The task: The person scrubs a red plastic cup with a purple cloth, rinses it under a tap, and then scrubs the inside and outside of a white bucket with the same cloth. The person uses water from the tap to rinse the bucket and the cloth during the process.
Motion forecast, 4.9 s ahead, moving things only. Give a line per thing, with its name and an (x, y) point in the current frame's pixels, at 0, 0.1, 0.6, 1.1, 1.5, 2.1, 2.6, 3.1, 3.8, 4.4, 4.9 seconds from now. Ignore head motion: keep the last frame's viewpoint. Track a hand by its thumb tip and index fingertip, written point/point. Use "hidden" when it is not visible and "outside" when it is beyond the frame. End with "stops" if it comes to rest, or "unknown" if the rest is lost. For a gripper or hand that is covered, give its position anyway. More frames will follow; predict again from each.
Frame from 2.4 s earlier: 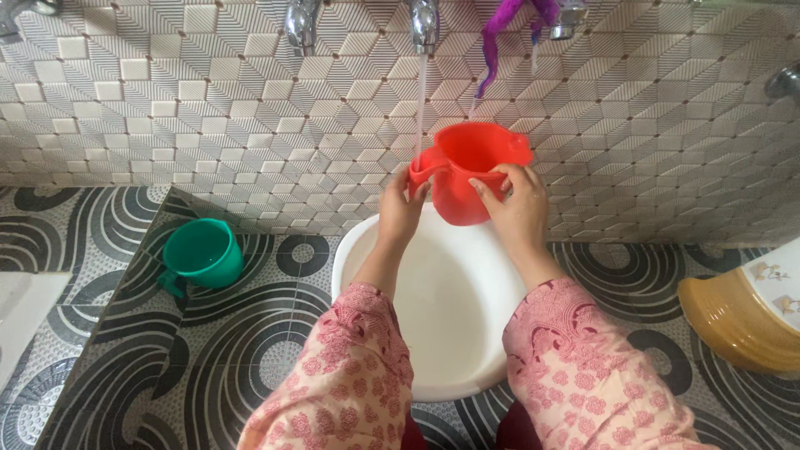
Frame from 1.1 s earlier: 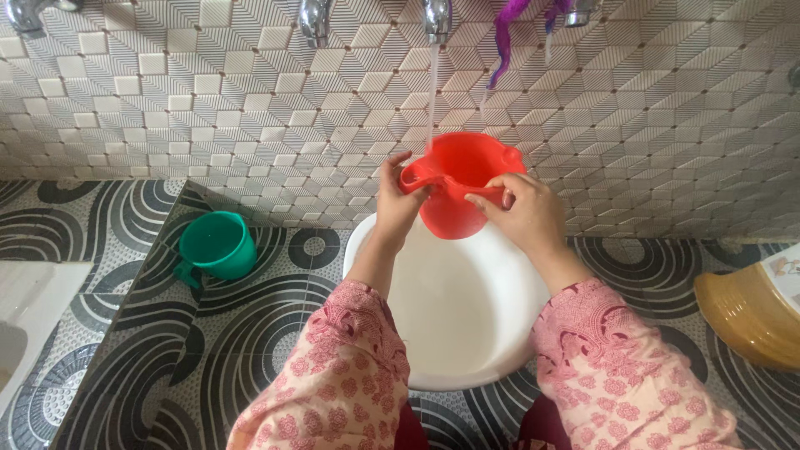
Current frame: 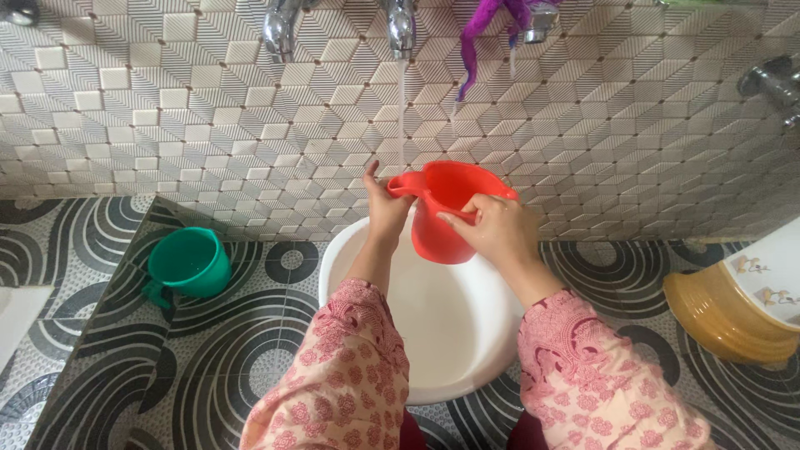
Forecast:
red plastic cup: (452, 210) (451, 209) (451, 208) (430, 221) (427, 216) (418, 207) (415, 188) (399, 189) (436, 174) (434, 201) (446, 247)
left hand: (416, 192)/(376, 163) (414, 191)/(376, 162) (415, 191)/(375, 163) (402, 200)/(397, 178) (390, 194)/(389, 191) (368, 177)/(379, 176) (359, 176)/(375, 183) (342, 176)/(354, 187) (335, 190)/(351, 188) (351, 199)/(368, 197) (396, 217)/(406, 218)
right hand: (444, 216)/(469, 219) (444, 213)/(469, 217) (444, 215)/(469, 215) (444, 192)/(449, 182) (407, 141)/(397, 140) (397, 131)/(388, 148) (425, 147)/(421, 154) (429, 174)/(445, 154) (435, 219)/(449, 199) (436, 234)/(453, 212) (421, 281)/(444, 222)

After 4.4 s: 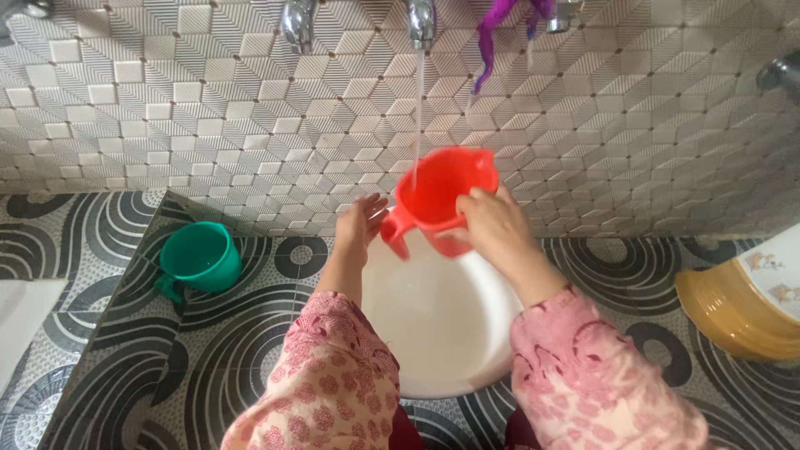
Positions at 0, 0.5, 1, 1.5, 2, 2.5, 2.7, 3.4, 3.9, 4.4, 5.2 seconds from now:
red plastic cup: (446, 199) (460, 247) (448, 218) (420, 209) (416, 221) (411, 227) (410, 227) (444, 218) (415, 205) (430, 210) (402, 185)
left hand: (360, 197)/(377, 194) (405, 214)/(415, 216) (409, 217)/(423, 219) (404, 213)/(383, 190) (419, 219)/(392, 181) (413, 224)/(393, 180) (411, 227)/(391, 180) (417, 251)/(421, 184) (402, 189)/(372, 161) (395, 191)/(395, 199) (360, 194)/(369, 202)
right hand: (449, 233)/(466, 210) (434, 281)/(457, 221) (424, 249)/(450, 195) (425, 241)/(442, 216) (405, 163)/(401, 179) (410, 165)/(406, 177) (407, 167)/(401, 176) (416, 203)/(399, 201) (434, 210)/(434, 194) (421, 159)/(417, 153) (432, 159)/(429, 172)

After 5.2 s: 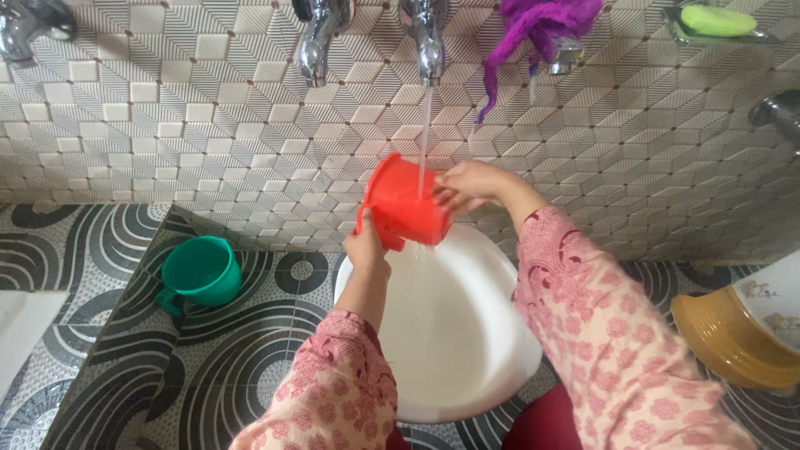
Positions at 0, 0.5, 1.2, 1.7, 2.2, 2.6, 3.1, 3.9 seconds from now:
red plastic cup: (408, 202) (431, 221) (423, 232) (371, 202) (338, 222) (274, 308) (285, 327) (294, 332)
left hand: (367, 210)/(375, 218) (390, 212)/(382, 210) (405, 217)/(385, 190) (398, 237)/(419, 205) (321, 234)/(316, 197) (265, 325)/(236, 308) (288, 369)/(266, 356) (342, 285)/(347, 300)

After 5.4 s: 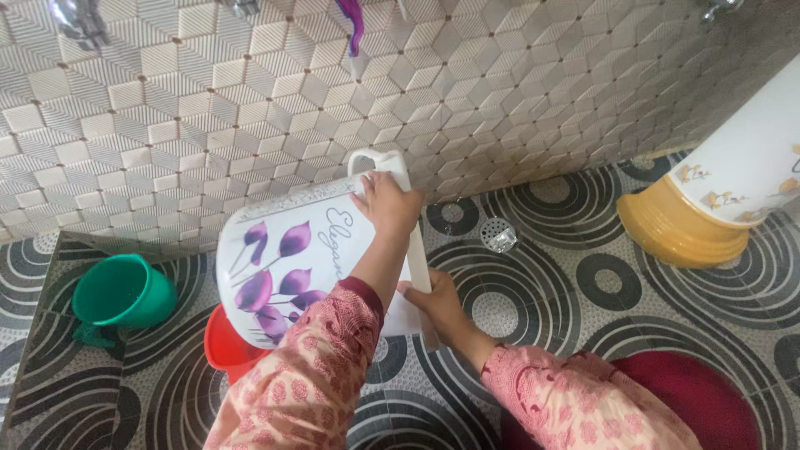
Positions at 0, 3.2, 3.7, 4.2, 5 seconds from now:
white plastic bucket: (325, 260) (346, 242) (348, 240) (326, 247) (326, 247)
purple cloth: (351, 20) (296, 11) (361, 279) (370, 276) (370, 276)
left hand: (421, 192)/(378, 171) (273, 261)/(274, 252) (269, 269)/(271, 261) (368, 272)/(356, 230) (429, 358)/(459, 303)
right hand: (401, 286)/(396, 282) (300, 49)/(278, 15) (366, 289)/(355, 259) (383, 254)/(381, 229) (371, 233)/(372, 223)

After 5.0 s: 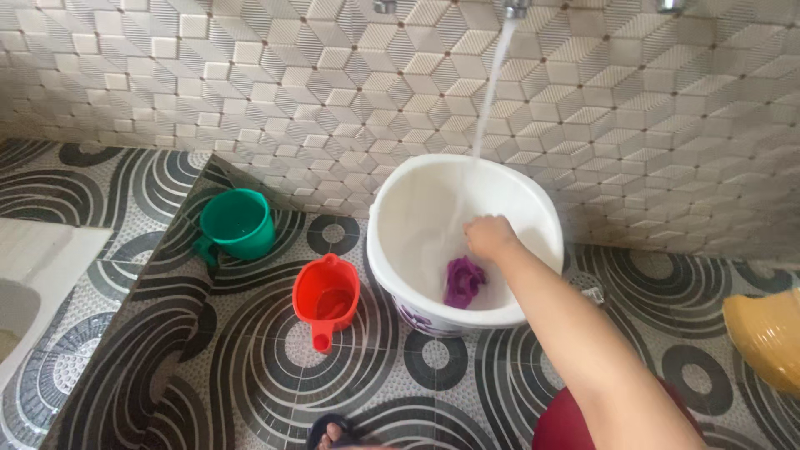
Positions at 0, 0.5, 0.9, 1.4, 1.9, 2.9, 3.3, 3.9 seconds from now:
left hand: (555, 373)/(607, 333) (391, 185)/(405, 175) (412, 223)/(433, 218) (420, 226)/(437, 219) (401, 216)/(439, 208) (385, 223)/(418, 201) (393, 221)/(417, 205) (393, 221)/(418, 206)
right hand: (470, 242)/(471, 233) (465, 213)/(450, 224) (460, 227)/(450, 221) (451, 227)/(443, 223) (492, 199)/(454, 207) (509, 192)/(455, 199) (474, 216)/(454, 220) (472, 219)/(456, 226)

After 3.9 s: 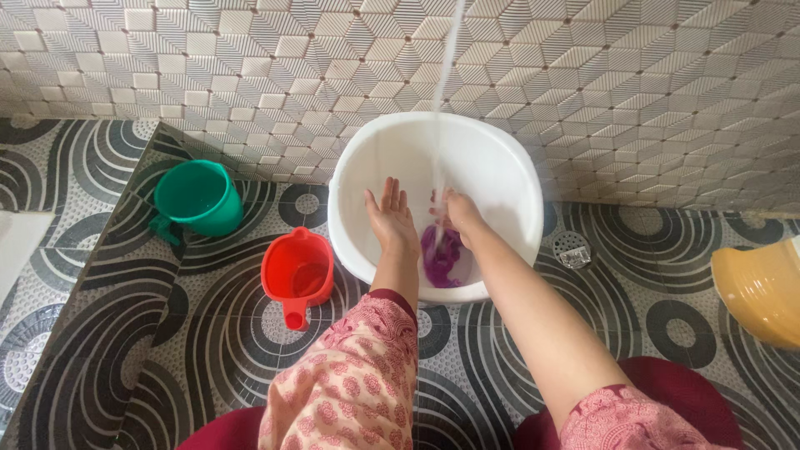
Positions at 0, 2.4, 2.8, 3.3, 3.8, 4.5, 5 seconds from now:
white plastic bucket: (435, 209) (420, 216) (453, 224) (497, 272) (515, 256) (514, 251) (490, 250)
purple cloth: (440, 255) (440, 255) (436, 258) (456, 274) (395, 298) (485, 128) (520, 153)
left hand: (366, 194)/(393, 177) (348, 206)/(316, 191) (373, 220)/(357, 188) (413, 247)/(410, 188) (423, 238)/(432, 184) (418, 237)/(405, 191) (393, 253)/(375, 212)

